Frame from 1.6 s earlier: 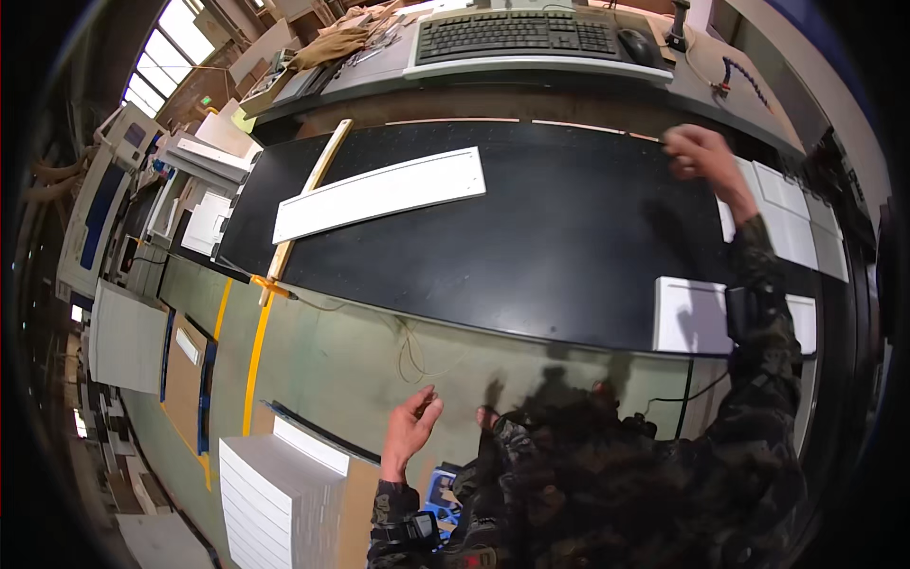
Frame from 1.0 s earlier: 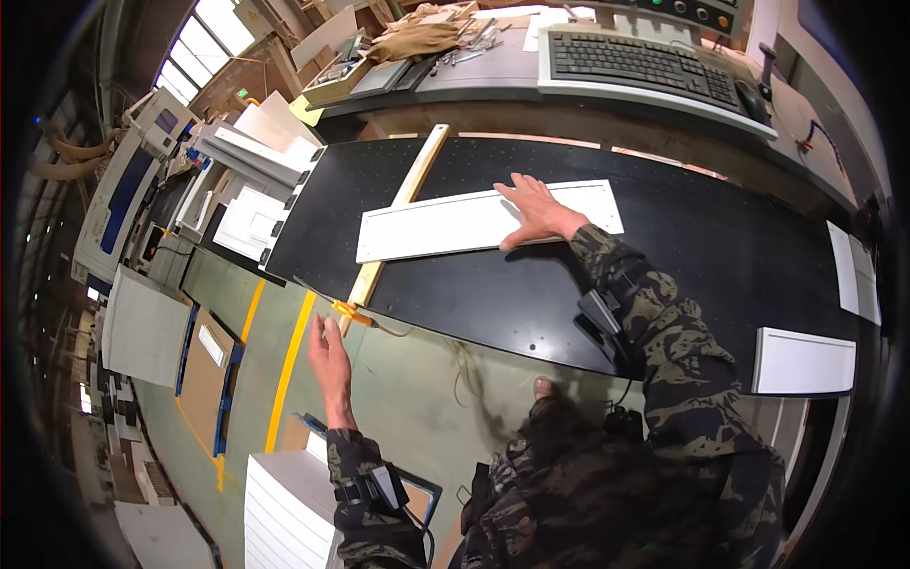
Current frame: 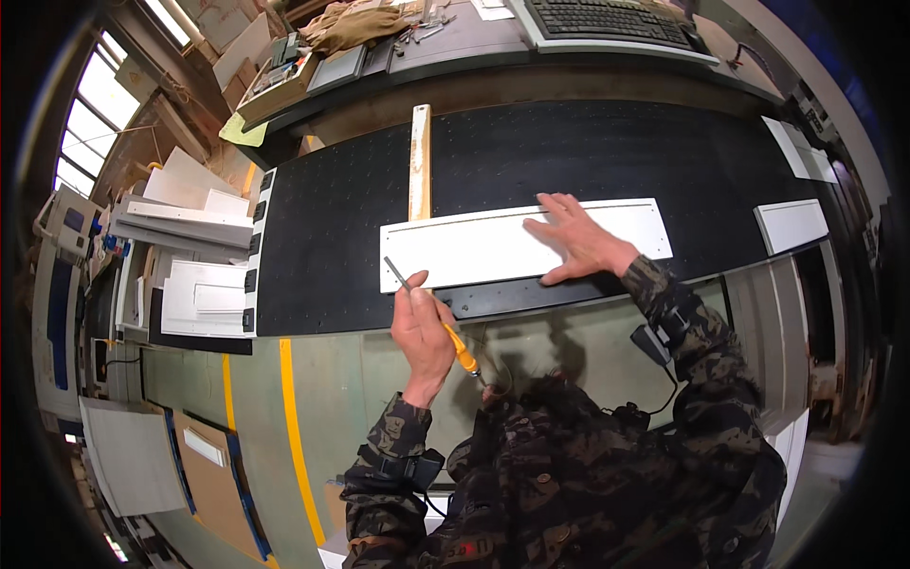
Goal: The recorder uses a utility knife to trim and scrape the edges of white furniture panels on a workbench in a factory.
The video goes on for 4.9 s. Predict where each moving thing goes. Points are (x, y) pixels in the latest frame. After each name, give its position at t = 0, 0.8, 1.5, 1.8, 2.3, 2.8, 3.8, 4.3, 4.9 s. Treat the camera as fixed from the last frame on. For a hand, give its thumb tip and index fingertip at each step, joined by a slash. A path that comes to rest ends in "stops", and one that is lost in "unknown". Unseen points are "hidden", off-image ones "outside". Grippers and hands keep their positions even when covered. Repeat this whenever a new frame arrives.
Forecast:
white panel with drilled holes: (526, 243) (528, 244) (517, 243) (529, 245) (538, 243) (538, 244) (594, 257) stops
yellow-handled air gun: (455, 346) (455, 324) (598, 259) (673, 250) (680, 297) (555, 340) (398, 320) hidden hidden
left hand: (418, 290)/(428, 274) (516, 296)/(503, 264) (517, 304)/(511, 272) (512, 303)/(507, 272) (497, 293)/(497, 268) (501, 295)/(499, 268) (409, 420)/(410, 419) (498, 361)/(490, 366) (520, 412)/(511, 411)
right hand: (550, 279)/(530, 222) (463, 343)/(449, 311) (592, 266)/(610, 251) (672, 252)/(672, 254) (686, 311)/(682, 297) (566, 365)/(561, 326) (421, 338)/(422, 327) (668, 502)/(661, 503) outside

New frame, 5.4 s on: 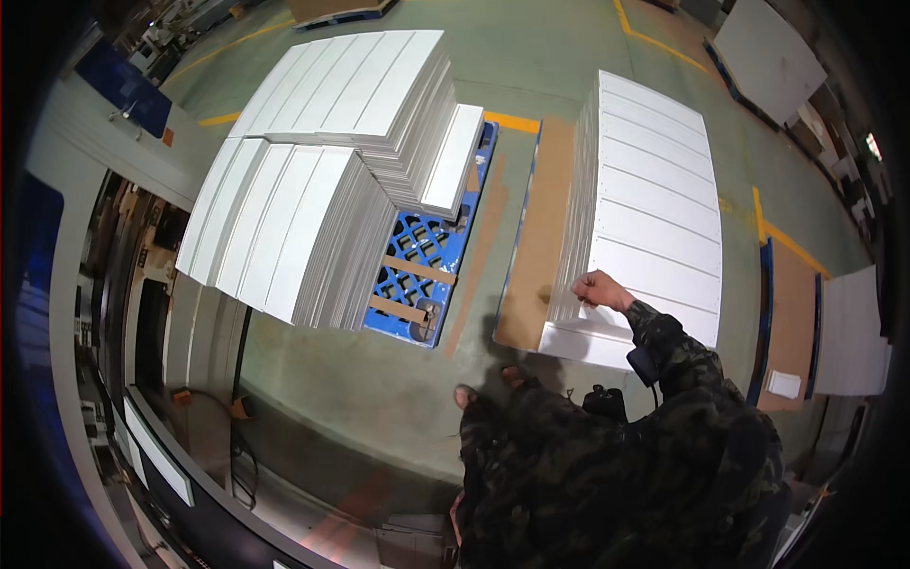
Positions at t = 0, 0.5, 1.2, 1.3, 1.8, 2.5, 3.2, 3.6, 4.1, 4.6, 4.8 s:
stack of grooved white panels: (452, 158) (452, 158) (452, 158) (452, 158) (458, 155) (458, 160) (458, 154) (452, 158) (330, 261) (206, 428) (181, 462)
left hand: (427, 465)/(434, 467) (360, 442)/(368, 441) (399, 269)/(400, 271) (418, 251)/(418, 251) (429, 210)/(438, 218) (436, 217)/(443, 223) (451, 221)/(447, 222) (428, 258)/(425, 257) (290, 409)/(289, 382) (263, 532)/(267, 513) (253, 554)/(263, 539)
right hand: (572, 287)/(578, 298) (557, 273)/(559, 287) (467, 169)/(469, 181) (458, 179)/(461, 190) (451, 188)/(457, 199) (456, 194)/(464, 205) (474, 143)/(472, 151) (485, 161)/(480, 170) (384, 209)/(377, 220) (212, 340)/(225, 344) (182, 383)/(195, 392)

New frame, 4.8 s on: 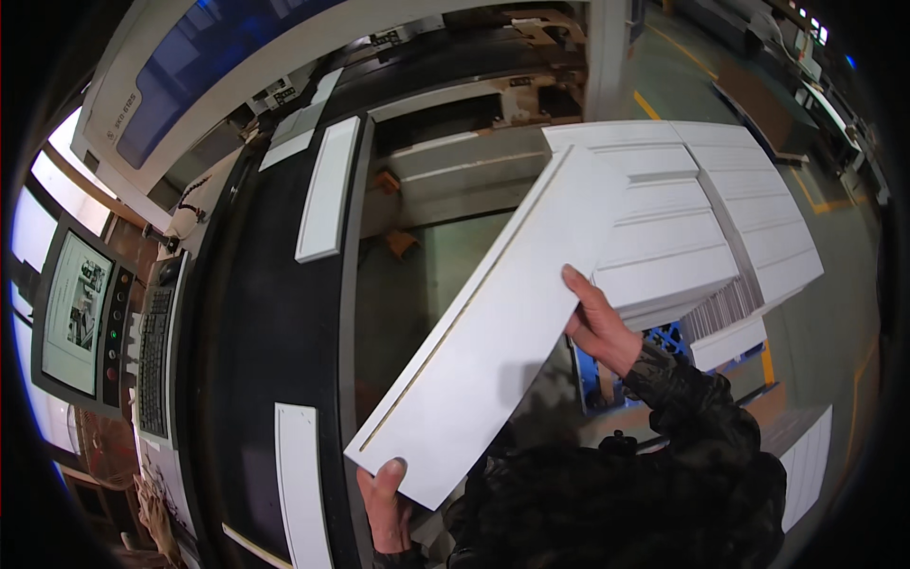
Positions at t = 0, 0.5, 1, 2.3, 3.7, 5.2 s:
stack of grooved white panels: (491, 324) (317, 215) (314, 146) (312, 182) (322, 182) (334, 184)
left hand: (399, 462)/(388, 427) (299, 370)/(307, 367) (284, 249)/(292, 259) (250, 287)/(252, 299) (322, 341)/(329, 347) (330, 324)/(337, 331)
right hand: (571, 265)/(541, 271) (338, 187)/(344, 210) (325, 139)/(333, 162) (331, 146)/(353, 162) (331, 151)/(351, 148) (340, 147)/(352, 146)

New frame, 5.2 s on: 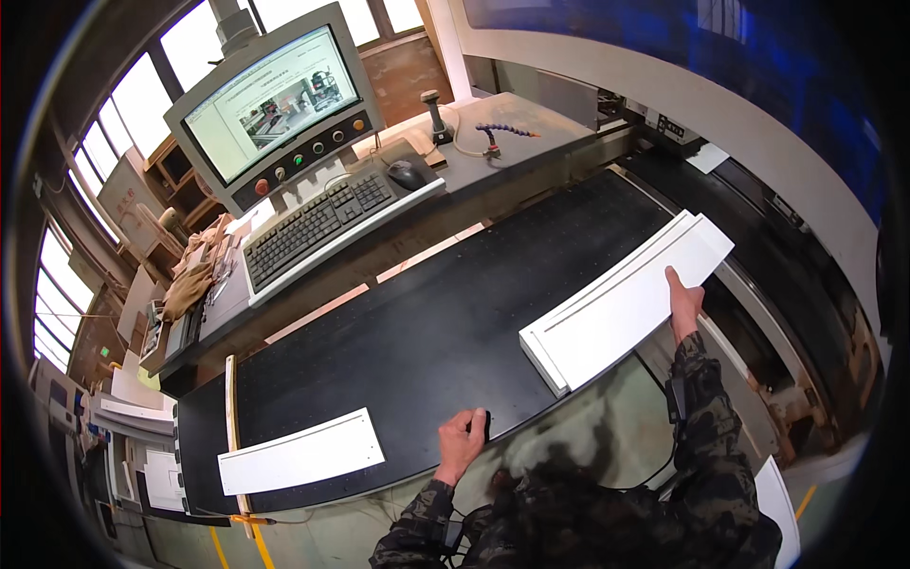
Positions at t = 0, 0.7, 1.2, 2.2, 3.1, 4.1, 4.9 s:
left hand: (481, 411)/(479, 416) (481, 411)/(479, 415) (482, 412)/(480, 414) (510, 433)/(496, 429) (497, 425)/(495, 422) (479, 444)/(495, 433) (484, 447)/(499, 435)

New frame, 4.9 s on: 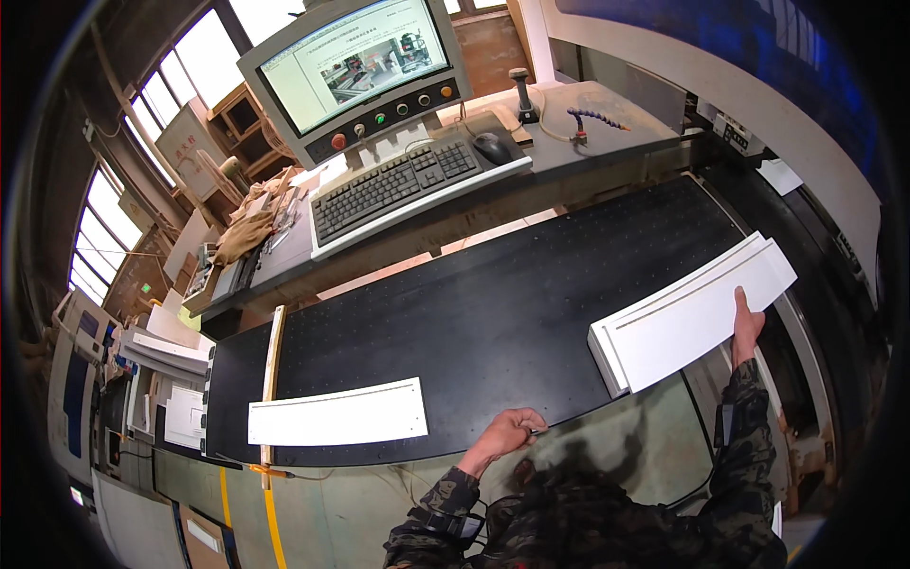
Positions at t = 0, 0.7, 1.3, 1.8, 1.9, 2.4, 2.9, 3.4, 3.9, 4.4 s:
left hand: (526, 436)/(544, 427) (523, 428)/(541, 418) (543, 416)/(540, 415) (541, 418)/(539, 417) (541, 417)/(540, 417) (543, 420)/(541, 420) (547, 425)/(547, 423) stops

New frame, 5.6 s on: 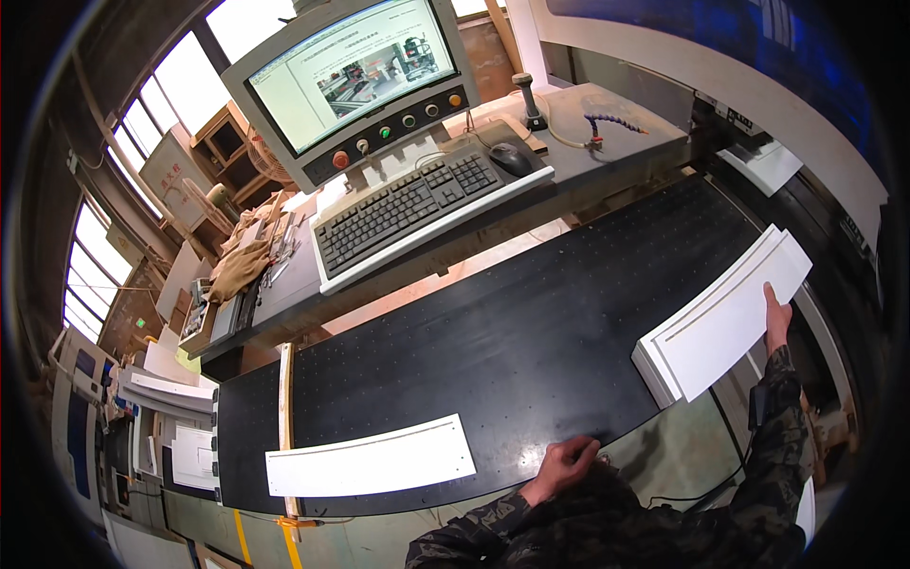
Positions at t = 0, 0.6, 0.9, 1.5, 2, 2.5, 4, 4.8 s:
white panel with drilled holes: (754, 159) (754, 159) (754, 159) (665, 194) (633, 221) (506, 392) hidden hidden
grooved white panel: (738, 317) (724, 319) (723, 328) (743, 322) (729, 342) (743, 322) (663, 213) (657, 208)
left hand: (596, 444)/(593, 443) (573, 447)/(578, 447) (570, 408)/(564, 405) (617, 249)/(594, 218) (611, 250)/(586, 220) (367, 513)/(336, 461) (670, 282)/(663, 260) (673, 279)/(667, 257)
right hand: (767, 284)/(767, 286) (762, 282)/(759, 288) (767, 295)/(762, 295) (768, 311)/(757, 312) (770, 309)/(763, 313) (786, 282)/(777, 289) (685, 199)/(682, 210) (673, 205)/(678, 215)

